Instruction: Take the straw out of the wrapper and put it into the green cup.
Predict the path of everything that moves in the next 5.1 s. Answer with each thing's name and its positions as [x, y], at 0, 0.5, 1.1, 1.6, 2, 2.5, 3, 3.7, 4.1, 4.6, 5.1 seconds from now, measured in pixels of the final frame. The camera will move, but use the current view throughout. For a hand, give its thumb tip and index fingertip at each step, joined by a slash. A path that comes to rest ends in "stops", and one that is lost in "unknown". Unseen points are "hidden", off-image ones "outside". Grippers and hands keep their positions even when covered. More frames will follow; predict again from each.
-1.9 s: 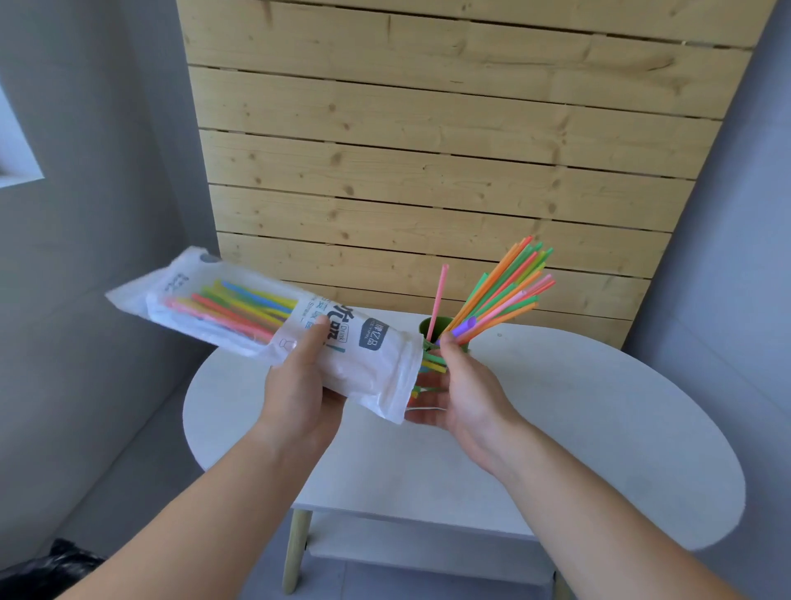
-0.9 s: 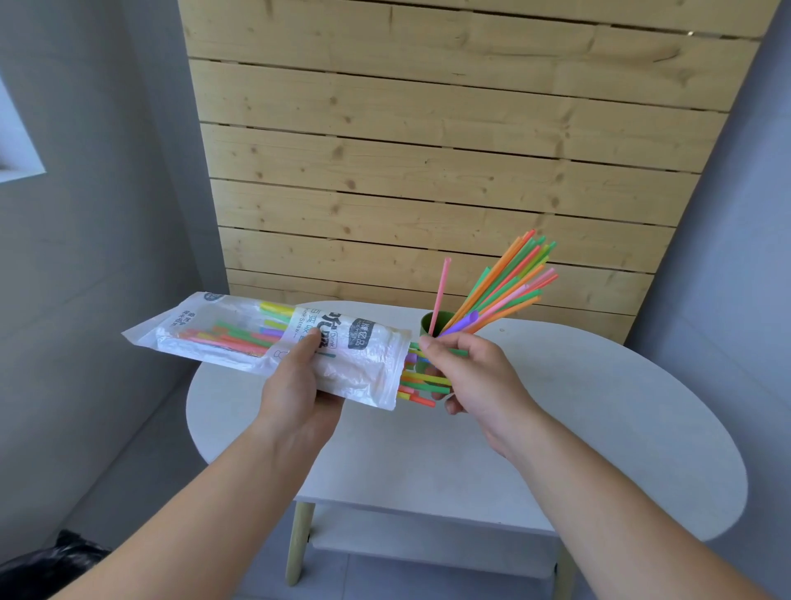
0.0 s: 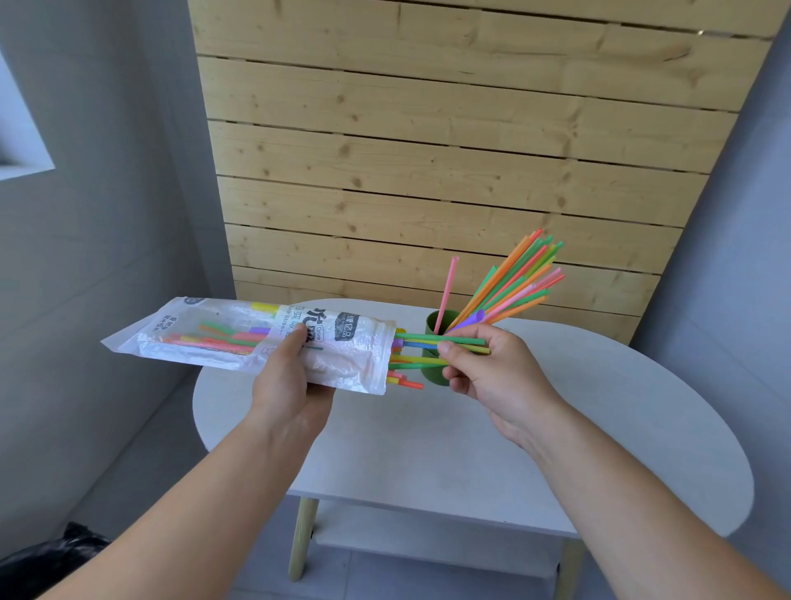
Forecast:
clear plastic straw bag: [260, 343] [256, 342] [250, 341] [258, 344] [273, 345] [262, 345] [256, 347] [232, 350] [254, 351] [277, 348] [287, 347]
bunch of green, yellow and blue straws: [373, 344] [380, 344] [373, 347] [384, 341] [405, 334] [432, 318] [455, 308] [531, 308] [547, 305] [524, 302] [507, 309]
bunch of thick yellow, purple and pink straws: hidden hidden hidden hidden hidden [331, 326] [327, 330] [306, 334] [327, 341] [350, 348] [357, 349]
left hand: [317, 327]/[324, 320] [314, 326]/[320, 320] [308, 326]/[314, 321] [316, 325]/[323, 318] [325, 327]/[335, 321] [312, 321]/[321, 319] [307, 326]/[316, 320] [289, 328]/[294, 323] [310, 333]/[317, 326] [329, 338]/[338, 331] [335, 339]/[342, 333]
right hand: [439, 344]/[438, 340] [455, 340]/[451, 338] [432, 365]/[434, 354] [434, 334]/[434, 333] [458, 320]/[452, 331] [485, 297]/[482, 308] [510, 276]/[500, 288] [595, 276]/[583, 296] [599, 276]/[586, 304] [547, 273]/[543, 304] [513, 288]/[512, 315]

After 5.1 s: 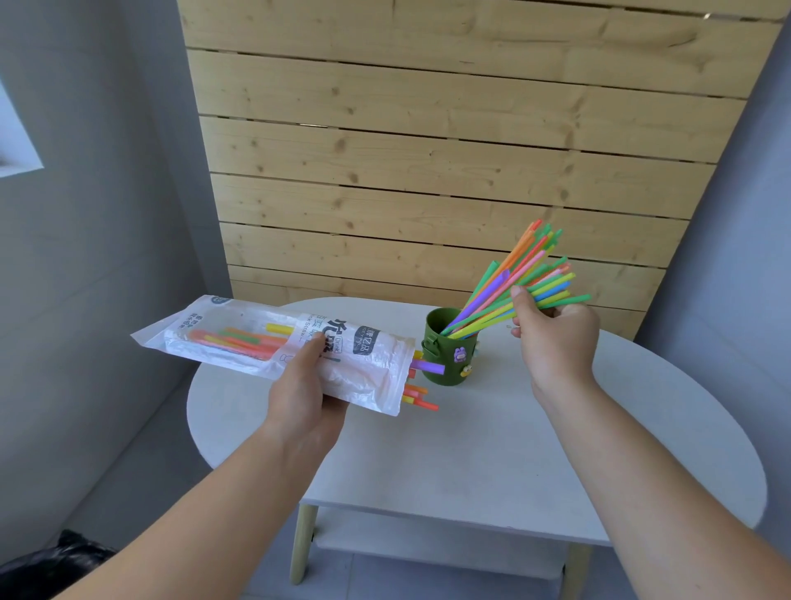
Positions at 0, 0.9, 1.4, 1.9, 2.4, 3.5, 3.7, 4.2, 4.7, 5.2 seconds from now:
clear plastic straw bag: [282, 349] [283, 348] [273, 338] [278, 324] [267, 335] [281, 344] [281, 345] [257, 350] [246, 355] [250, 353]
bunch of thick yellow, purple and pink straws: [355, 350] [357, 350] [353, 341] [360, 340] [388, 353] [401, 349] [415, 343] [477, 315] [516, 303] [541, 292]
left hand: [332, 340]/[340, 333] [335, 340]/[341, 333] [329, 328]/[338, 322] [339, 320]/[345, 314] [326, 325]/[333, 319] [333, 328]/[347, 322] [333, 327]/[347, 322] [311, 329]/[321, 323] [302, 334]/[309, 328] [306, 334]/[315, 330]
right hand: [516, 284]/[515, 312] [489, 311]/[503, 305] [465, 328]/[439, 360] [436, 344]/[421, 370] [445, 347]/[433, 352] [426, 339]/[425, 342] [444, 328]/[439, 330] [518, 287]/[503, 309] [560, 270]/[549, 308] [579, 260]/[573, 300]

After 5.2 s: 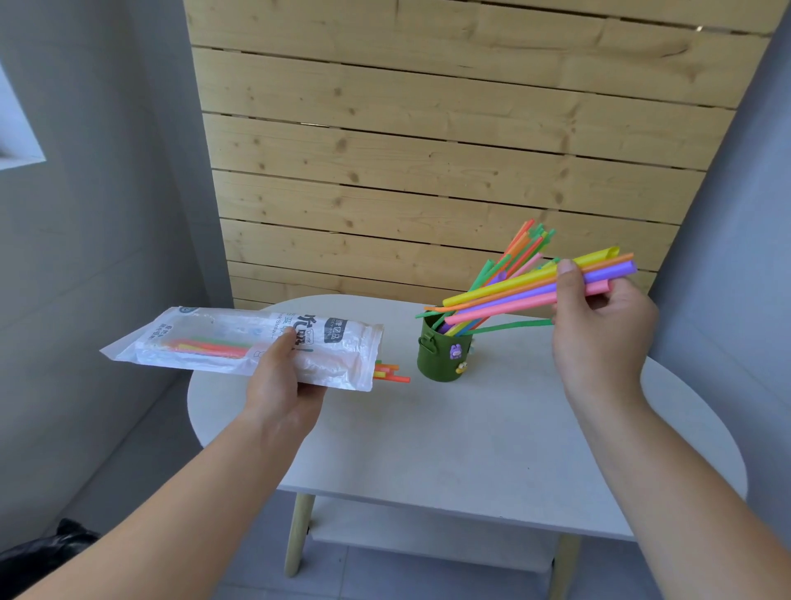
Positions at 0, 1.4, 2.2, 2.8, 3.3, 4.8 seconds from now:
clear plastic straw bag: [252, 346] [270, 342] [274, 340] [275, 340] [281, 341] [258, 325]
bunch of thick yellow, purple and pink straws: [535, 291] [470, 298] [460, 297] [467, 304] [474, 309] [480, 308]
bunch of orange, pink and green straws: [288, 362] [302, 361] [306, 359] [306, 360] [312, 361] [319, 342]
left hand: [307, 328]/[315, 325] [319, 331]/[327, 327] [321, 330]/[329, 325] [323, 331]/[332, 326] [329, 333]/[337, 329] [319, 315]/[324, 310]
right hand: [572, 261]/[565, 298] [480, 273]/[490, 306] [465, 276]/[476, 303] [479, 286]/[484, 310] [469, 295]/[481, 311] [418, 351]/[419, 350]

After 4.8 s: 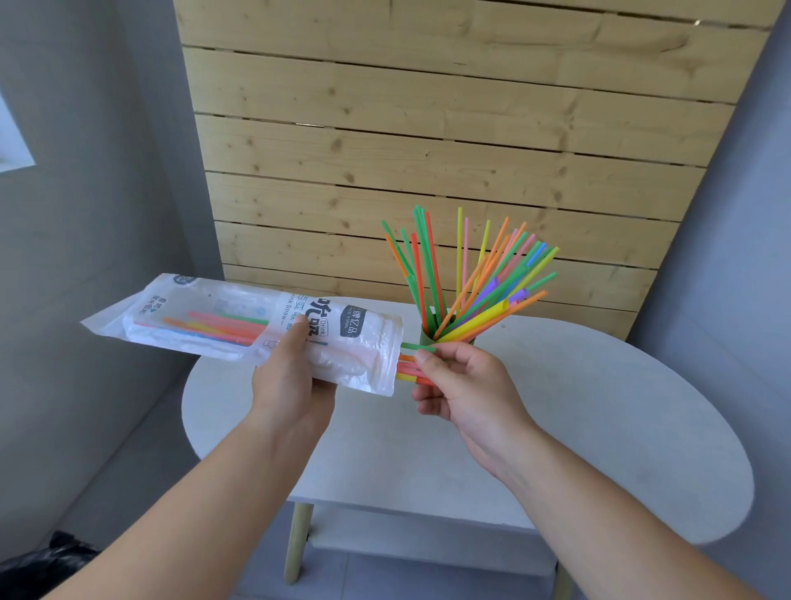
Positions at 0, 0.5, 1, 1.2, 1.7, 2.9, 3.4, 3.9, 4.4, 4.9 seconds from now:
clear plastic straw bag: [252, 330] [252, 332] [252, 337] [248, 336] [248, 338] [262, 342] [257, 344] [255, 347] [260, 349] [246, 352]
bunch of orange, pink and green straws: [315, 348] [321, 349] [339, 352] [340, 351] [358, 351] [385, 328] [403, 318] [407, 324] [408, 323] [447, 308]
bunch of blue and pink straws: hidden hidden [200, 336] [194, 336] [193, 337] [202, 348] [197, 361] [197, 360] [206, 357] [193, 363]
left hand: [315, 319]/[320, 313] [314, 323]/[319, 316] [311, 328]/[318, 321] [307, 327]/[313, 320] [309, 326]/[314, 321] [315, 325]/[323, 318] [307, 321]/[315, 317] [307, 328]/[315, 322] [309, 331]/[314, 327] [298, 336]/[299, 332]
right hand: [416, 355]/[418, 354] [419, 352]/[419, 354] [425, 350]/[424, 353] [430, 351]/[430, 352] [439, 340]/[440, 347] [449, 309]/[437, 317] [474, 288]/[464, 300] [480, 294]/[470, 306] [472, 297]/[461, 305] [513, 282]/[498, 288]

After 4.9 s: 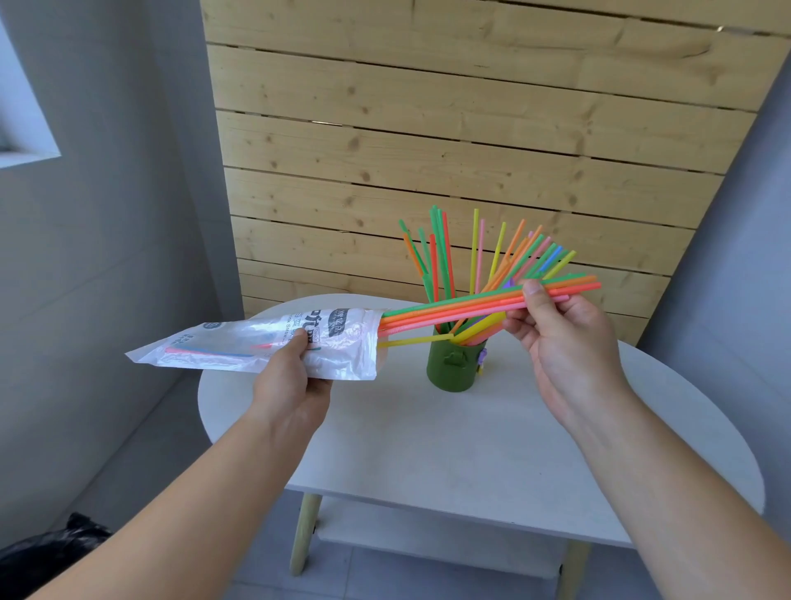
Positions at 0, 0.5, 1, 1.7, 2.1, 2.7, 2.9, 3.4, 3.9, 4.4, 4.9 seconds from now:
clear plastic straw bag: [263, 345] [264, 347] [268, 348] [274, 348] [264, 348] [265, 346] [269, 345] [273, 341] [282, 327] [285, 333] [288, 337]
bunch of orange, pink and green straws: [463, 308] [517, 308] [594, 311] [588, 312] [544, 302] [519, 310] [522, 313] [542, 314] stops
bunch of pink, orange and yellow straws: hidden hidden [376, 340] [379, 343] [375, 344] [372, 349] [374, 349] [374, 348] [387, 349] [416, 339] [449, 322]
bunch of blue and pink straws: [213, 354] [210, 357] [222, 360] hidden hidden hidden hidden hidden [224, 325] [230, 336] [230, 343]
left hand: [314, 330]/[315, 327] [314, 333]/[313, 329] [320, 334]/[318, 331] [324, 335]/[324, 333] [315, 335]/[314, 331] [315, 333]/[318, 330] [318, 333]/[322, 329] [326, 328]/[330, 324] [338, 322]/[341, 316] [339, 323]/[348, 317] [335, 317]/[344, 315]
right hand: [530, 283]/[515, 290] [575, 283]/[563, 293] [634, 286]/[620, 302] [600, 284]/[597, 306] [551, 277]/[552, 300] [519, 289]/[523, 313] [509, 306]/[515, 310] [503, 333]/[492, 368] [465, 345]/[453, 355] [466, 335]/[469, 332] [521, 305]/[514, 308]

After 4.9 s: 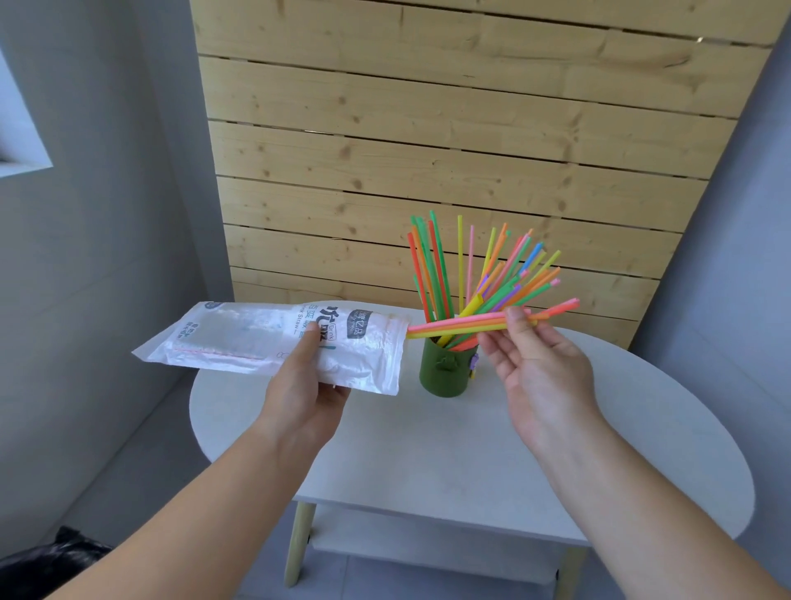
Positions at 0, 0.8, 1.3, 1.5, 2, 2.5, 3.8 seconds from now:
clear plastic straw bag: [279, 344] [275, 350] [284, 342] [289, 340] [288, 342] [291, 309] [254, 336]
bunch of pink, orange and yellow straws: [439, 328] [555, 316] [503, 324] [493, 328] [489, 325] [493, 317] [493, 317]
bunch of blue and pink straws: [220, 351] [219, 360] [229, 347] [233, 341] [233, 341] [236, 303] [421, 342]
left hand: [326, 324]/[335, 321] [321, 330]/[330, 330] [341, 329]/[344, 326] [345, 330]/[347, 326] [343, 332]/[343, 327] [360, 324]/[358, 310] [315, 323]/[324, 321]
right hand: [509, 310]/[503, 312] [599, 279]/[595, 285] [513, 300]/[512, 319] [506, 304]/[504, 318] [484, 310]/[504, 303] [467, 358]/[419, 370] [453, 335]/[454, 333]

